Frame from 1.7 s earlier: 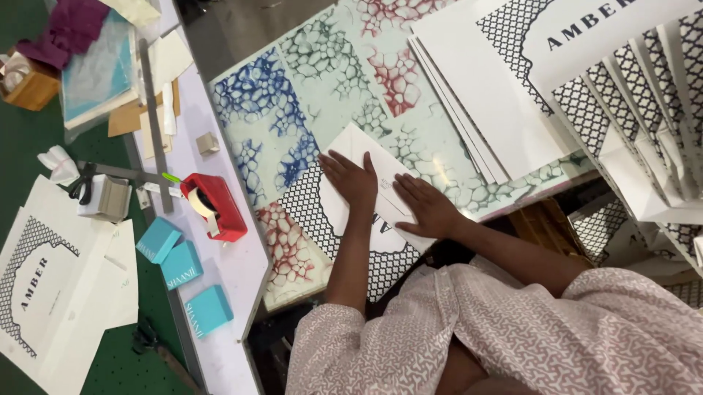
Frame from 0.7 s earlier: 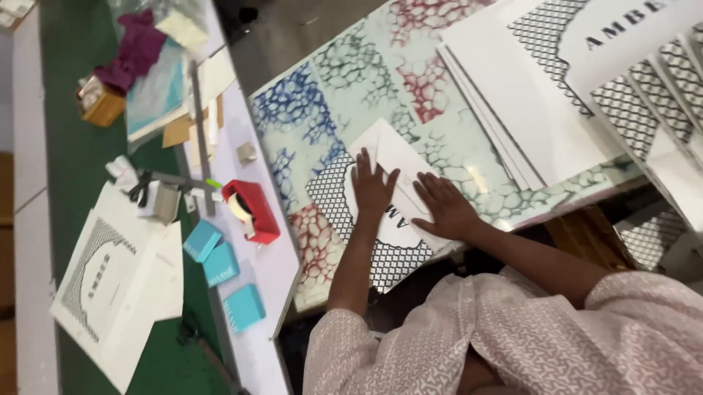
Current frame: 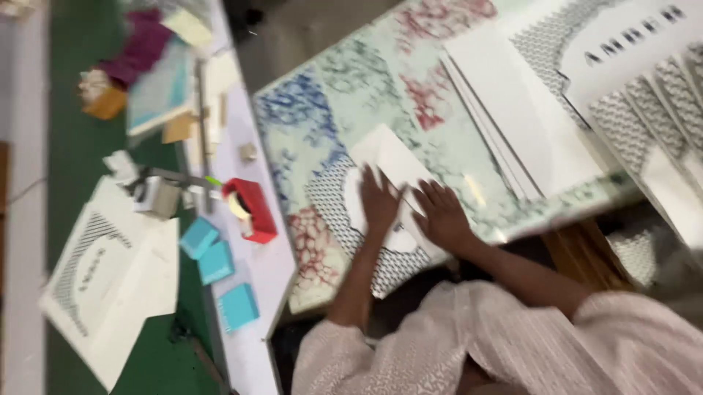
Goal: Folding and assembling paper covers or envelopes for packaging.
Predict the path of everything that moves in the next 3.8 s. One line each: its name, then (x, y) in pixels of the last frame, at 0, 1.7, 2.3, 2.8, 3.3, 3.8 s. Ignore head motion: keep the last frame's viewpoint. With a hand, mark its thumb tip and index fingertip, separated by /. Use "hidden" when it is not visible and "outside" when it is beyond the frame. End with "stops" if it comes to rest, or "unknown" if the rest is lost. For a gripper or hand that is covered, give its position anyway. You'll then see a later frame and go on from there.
white AMBER paper bag with black lattice print: (377, 211) hidden outside hidden hidden hidden
white AMBER paper bag with black lattice print: (558, 82) (558, 82) (558, 82) (558, 82) (541, 115) (470, 159)
left hand: (415, 195)/(393, 182) (446, 257)/(432, 220) (453, 263)/(438, 234) (457, 267)/(435, 231) (445, 277)/(435, 257) (381, 256)/(380, 249)

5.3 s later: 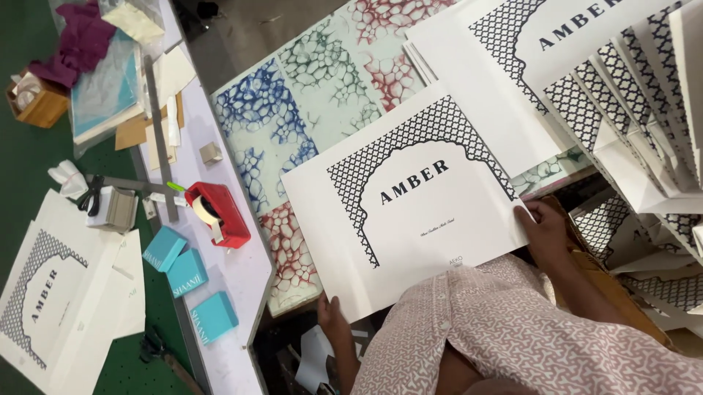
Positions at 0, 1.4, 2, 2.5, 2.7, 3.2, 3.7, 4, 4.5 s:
white AMBER paper bag with black lattice print: (404, 203) (401, 202) (383, 202) (381, 214) (332, 251) (339, 187) (330, 218) (333, 223) (335, 212)
left hand: (334, 296)/(329, 288) (319, 269)/(306, 252) (324, 173)/(296, 147) (329, 172)/(320, 172) (320, 180)/(324, 180) (352, 283)/(348, 265) (332, 282)/(323, 284) stops
right hand: (517, 209)/(517, 207) (490, 199)/(495, 195) (519, 176)/(517, 166) (520, 162)/(523, 143) (468, 165)/(481, 139) (374, 215)/(391, 213) outside outside outside

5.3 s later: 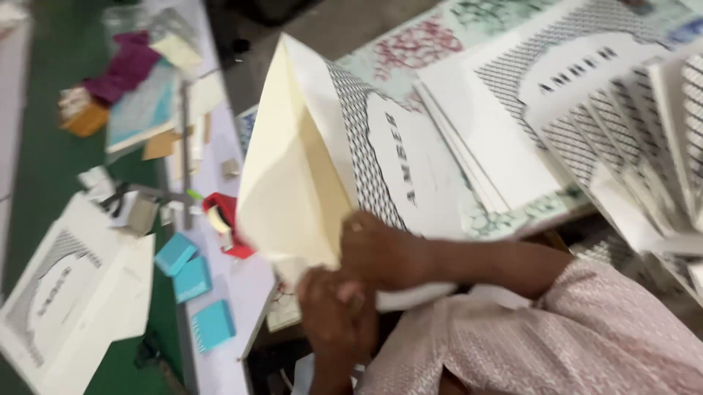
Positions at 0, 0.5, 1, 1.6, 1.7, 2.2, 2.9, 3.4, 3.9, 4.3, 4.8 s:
white AMBER paper bag with black lattice print: (351, 181) (328, 214) (326, 200) (332, 205) (331, 204) (331, 198) (379, 166) (342, 209) (330, 191) (396, 217) (359, 200)
left hand: (380, 292)/(360, 279) (387, 345)/(363, 328) (381, 265)/(349, 262) (396, 264)/(369, 264) (397, 263)/(372, 265) (396, 261)/(373, 265) (408, 299)/(380, 277) (416, 330)/(386, 308) (398, 278)/(376, 288) (319, 269)/(314, 264) (361, 298)/(320, 278)
right hand: (350, 292)/(353, 276) (400, 340)/(391, 305) (452, 298)/(463, 252) (431, 268)/(438, 250) (435, 269)/(433, 255) (431, 259)/(423, 246) (434, 289)/(454, 270) (420, 304)/(422, 297) (441, 245)/(436, 217) (536, 242)/(512, 232) (454, 228)/(438, 201)

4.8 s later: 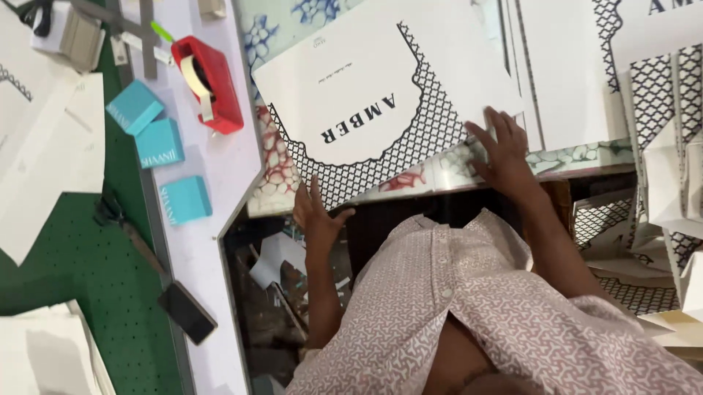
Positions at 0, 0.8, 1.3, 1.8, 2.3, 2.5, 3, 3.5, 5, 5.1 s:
white AMBER paper bag with black lattice print: (379, 99) (394, 91) (400, 88) (382, 108) (392, 111) (400, 113) (399, 151) (407, 125) (402, 87) (401, 99)
left hand: (351, 207)/(312, 177) (315, 196)/(303, 164) (329, 189)/(313, 154) (336, 143)/(297, 130) (336, 129)/(300, 114) (320, 82)/(278, 70) (329, 209)/(296, 204) (290, 219)/(294, 216) (351, 148)/(331, 128) (336, 134)/(313, 113)
right hand: (474, 159)/(469, 124) (518, 157)/(510, 119) (476, 113)/(491, 80) (454, 141)/(471, 106) (439, 47)/(470, 9) (440, 63)/(472, 23) (469, 188)/(493, 154) (528, 177)/(530, 160) (495, 111)/(506, 118) (482, 130)/(497, 137)

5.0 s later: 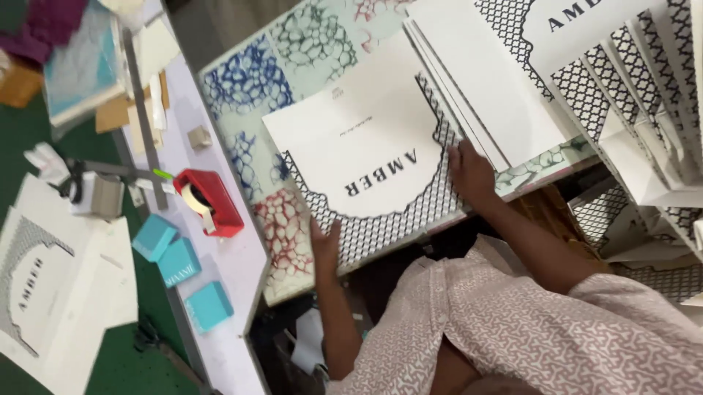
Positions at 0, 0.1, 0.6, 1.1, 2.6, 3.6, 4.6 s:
white AMBER paper bag with black lattice print: (365, 156) (366, 166) (372, 180) (370, 189) (360, 180) (375, 166) (379, 185)
left hand: (337, 218)/(316, 206) (319, 210)/(297, 199) (316, 201)/(287, 193) (324, 170)/(297, 153) (375, 245)/(349, 218) (325, 233)/(299, 218) (387, 197)/(352, 154)
right hand: (450, 153)/(463, 155) (444, 171)/(461, 172) (405, 134)/(410, 130) (381, 163)/(379, 129) (417, 188)/(417, 164) (465, 163)/(473, 134) (447, 203)/(450, 216)

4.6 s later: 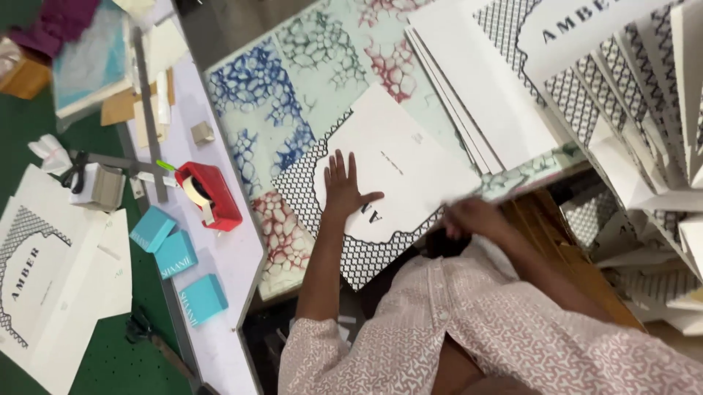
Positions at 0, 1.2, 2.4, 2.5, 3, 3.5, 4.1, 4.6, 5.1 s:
white AMBER paper bag with black lattice print: (376, 184) (359, 184) (342, 181) (343, 176) (341, 163) (340, 171) (339, 165) (348, 167) (346, 166)
left hand: (383, 196)/(349, 151) (416, 232)/(395, 207) (364, 166)/(356, 159) (362, 166)/(347, 146) (442, 215)/(407, 192) (425, 226)/(414, 196) (389, 232)/(386, 237) (380, 206)/(363, 179) (387, 198)/(372, 177)
right hand: (443, 204)/(446, 217) (339, 221)/(329, 184) (404, 226)/(401, 208) (406, 229)/(407, 218) (401, 238)/(396, 224) (434, 195)/(431, 191) (427, 218)/(427, 218) (411, 203)/(397, 164) (386, 180)/(388, 158)

